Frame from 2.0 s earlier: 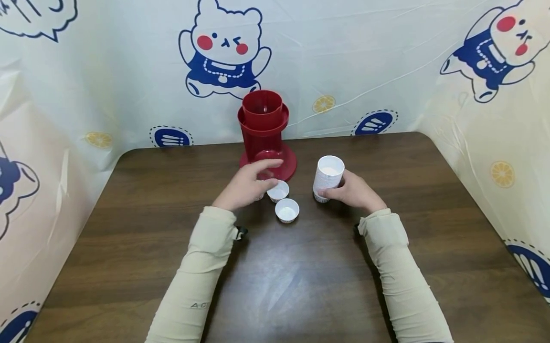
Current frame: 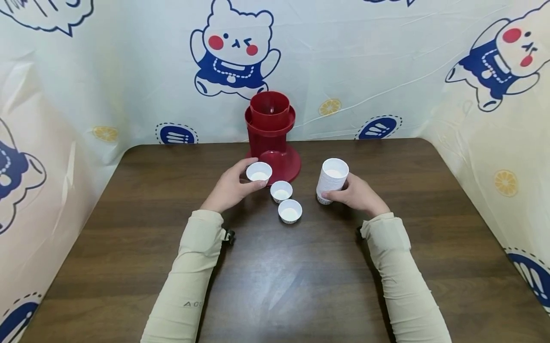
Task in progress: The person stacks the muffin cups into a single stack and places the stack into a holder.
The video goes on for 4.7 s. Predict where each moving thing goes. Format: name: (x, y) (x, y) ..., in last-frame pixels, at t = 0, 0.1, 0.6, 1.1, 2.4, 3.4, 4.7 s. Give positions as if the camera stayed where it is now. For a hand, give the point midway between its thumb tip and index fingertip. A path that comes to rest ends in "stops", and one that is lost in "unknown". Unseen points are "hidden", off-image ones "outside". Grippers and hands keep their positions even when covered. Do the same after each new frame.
white muffin cup: (259, 173) (263, 172) (300, 160) (325, 157) hidden hidden hidden
white muffin cup: (281, 192) (281, 192) (281, 192) (281, 192) hidden (274, 195) (296, 168)
left hand: (254, 171) (257, 170) (295, 160) (319, 155) (309, 177) (269, 194) (289, 164)

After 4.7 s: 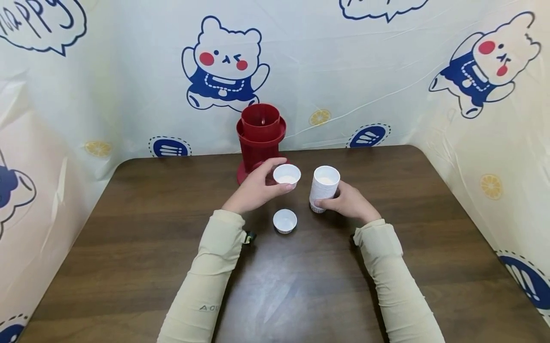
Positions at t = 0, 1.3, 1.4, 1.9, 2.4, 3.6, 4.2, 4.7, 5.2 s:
white muffin cup: (287, 176) (329, 172) (329, 173) hidden hidden hidden hidden hidden hidden
white muffin cup: (284, 222) (284, 222) (284, 222) (284, 222) (285, 220) (297, 173) (323, 165) (327, 173) (327, 175)
left hand: (281, 173) (324, 169) (323, 172) (312, 182) (282, 215) (293, 173) (319, 162) (323, 172) (321, 175)

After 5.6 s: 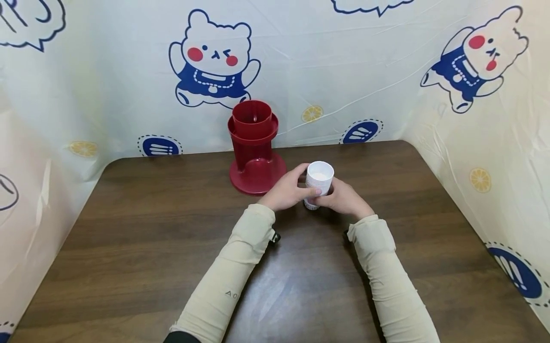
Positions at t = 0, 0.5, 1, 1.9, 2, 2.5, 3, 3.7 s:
stack of white muffin cups: (318, 184) (318, 184) (315, 185) (302, 148) (298, 136) (273, 79) (249, 86) hidden
left hand: (311, 178) (307, 185) (303, 187) (286, 148) (282, 137) (257, 81) (234, 88) unknown
right hand: (306, 192) (306, 192) (308, 186) (293, 148) (289, 136) (262, 78) (239, 83) unknown

